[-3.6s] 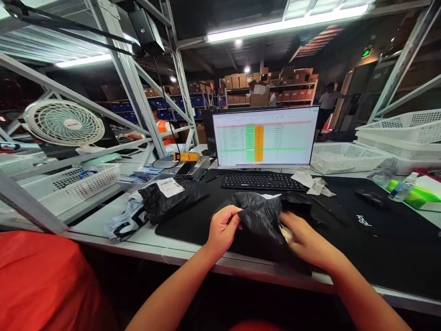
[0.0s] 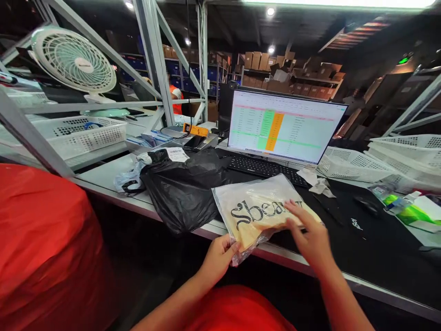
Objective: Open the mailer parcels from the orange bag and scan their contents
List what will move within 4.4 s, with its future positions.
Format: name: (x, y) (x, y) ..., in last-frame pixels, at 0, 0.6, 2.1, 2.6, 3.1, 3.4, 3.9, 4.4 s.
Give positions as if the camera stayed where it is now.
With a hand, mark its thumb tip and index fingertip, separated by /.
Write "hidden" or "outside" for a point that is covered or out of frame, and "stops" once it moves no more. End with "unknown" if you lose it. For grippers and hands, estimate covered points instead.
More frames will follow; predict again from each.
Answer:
clear plastic zip bag: (262, 211) (260, 214) (261, 211) (259, 214) (255, 213) (257, 213) (258, 221) (260, 217)
yellow and white pouch: (264, 210) (262, 210) (264, 210) (262, 213) (258, 212) (260, 212) (262, 220) (263, 215)
black scissors: (329, 211) (329, 211) (335, 203) (280, 221) (302, 205) (341, 202) (348, 213) (357, 227)
left hand: (243, 240)/(240, 251) (233, 216)/(233, 208) (244, 211)/(247, 213) (248, 212)/(251, 216) (246, 217)/(249, 221) (244, 214)/(246, 219) (267, 209)/(265, 210) (262, 189)/(261, 194)
right hand: (287, 222)/(284, 209) (267, 239)/(263, 237) (337, 212)/(339, 208) (301, 234)/(287, 222) (321, 216)/(305, 205) (354, 213)/(346, 201) (317, 213)/(313, 206) (266, 218)/(267, 222)

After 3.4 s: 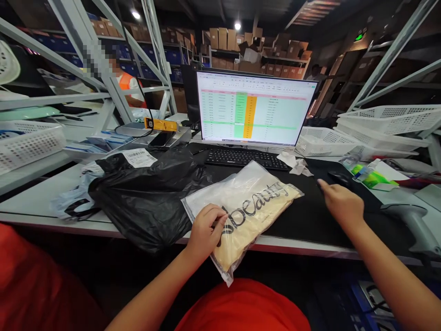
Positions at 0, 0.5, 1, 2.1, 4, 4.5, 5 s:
clear plastic zip bag: (240, 211) (245, 219) (244, 215) (249, 221) (255, 195) (237, 177) (144, 164)
yellow and white pouch: (243, 210) (246, 216) (247, 211) (254, 218) (322, 147) (347, 137) hidden
black scissors: (319, 183) (326, 192) (334, 205) stops
left hand: (225, 215)/(228, 220) (250, 203)/(249, 205) (242, 184)/(242, 189) (227, 268)/(213, 236) (192, 213)/(198, 210) (166, 187)/(174, 162) (79, 193)/(91, 166)
right hand: (330, 192)/(323, 181) (298, 198)/(294, 192) (250, 214)/(252, 217) (235, 256)/(249, 264) (336, 144)/(314, 145) (388, 158)/(352, 143) unknown

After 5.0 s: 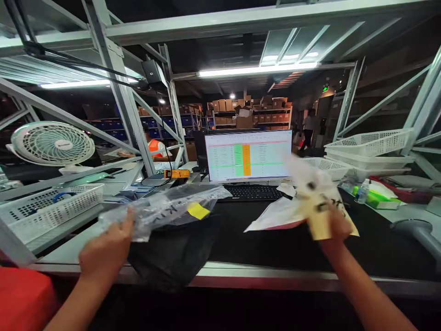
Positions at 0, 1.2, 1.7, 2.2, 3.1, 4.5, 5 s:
clear plastic zip bag: (165, 208) (158, 247) (164, 243) (155, 254) stops
yellow and white pouch: hidden (280, 240) (280, 175) (255, 239) (235, 234) stops
yellow and white pouch: hidden (278, 275) (289, 260) stops
gray barcode scanner: (420, 233) (420, 233) (420, 233) (420, 233) (360, 223) (328, 225) (354, 225)
left hand: (124, 233)/(134, 212) (219, 239)/(222, 230) (223, 230)/(235, 228) (225, 229)/(225, 225) (210, 214)/(209, 214) (206, 216)/(210, 216) (209, 216)/(211, 217)

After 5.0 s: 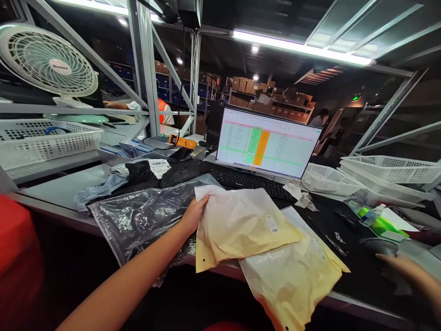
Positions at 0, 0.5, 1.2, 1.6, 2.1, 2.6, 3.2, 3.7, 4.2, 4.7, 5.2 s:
yellow and white pouch: (238, 225) (242, 227) (241, 229) (241, 229) (244, 230) (242, 228) (238, 228) (238, 228) (239, 230) (240, 227) (245, 231)
gray barcode scanner: (386, 255) (385, 238) (385, 238) (385, 238) (385, 238) (385, 238) (385, 238) (375, 237) (370, 227) (350, 230) (372, 232)
left hand: (213, 196)/(213, 196) (216, 201)/(215, 199) (216, 202)/(214, 200) stops
right hand: (375, 247)/(387, 257) (365, 236)/(371, 242) (340, 232)/(339, 233) (339, 233)/(338, 235) (339, 233)/(338, 235) (341, 233)/(339, 235) (365, 235)/(365, 232) (377, 255)/(391, 256) (365, 241)/(365, 246) (325, 252)/(315, 248) (358, 234)/(361, 230)

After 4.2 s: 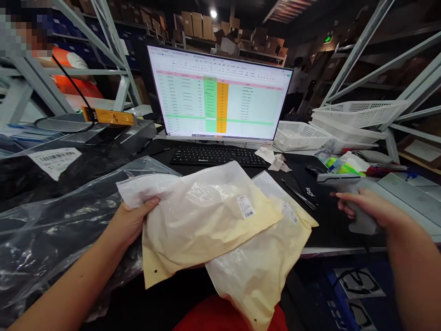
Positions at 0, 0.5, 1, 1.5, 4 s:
yellow and white pouch: (200, 219) (200, 216) (205, 220) (208, 220) (166, 221)
yellow and white pouch: (262, 259) (262, 259) (262, 259) (262, 259) (234, 272)
gray barcode scanner: (350, 196) (334, 237) (342, 187) (353, 194) hidden
left hand: (162, 198)/(155, 190) (159, 199)/(158, 191) (157, 200)/(161, 192) (160, 200)/(166, 191) (171, 277)/(187, 232)
right hand: (333, 195)/(332, 199) (295, 229)/(285, 223) (327, 188)/(328, 183) (313, 205)/(310, 187) (189, 225)/(192, 227)

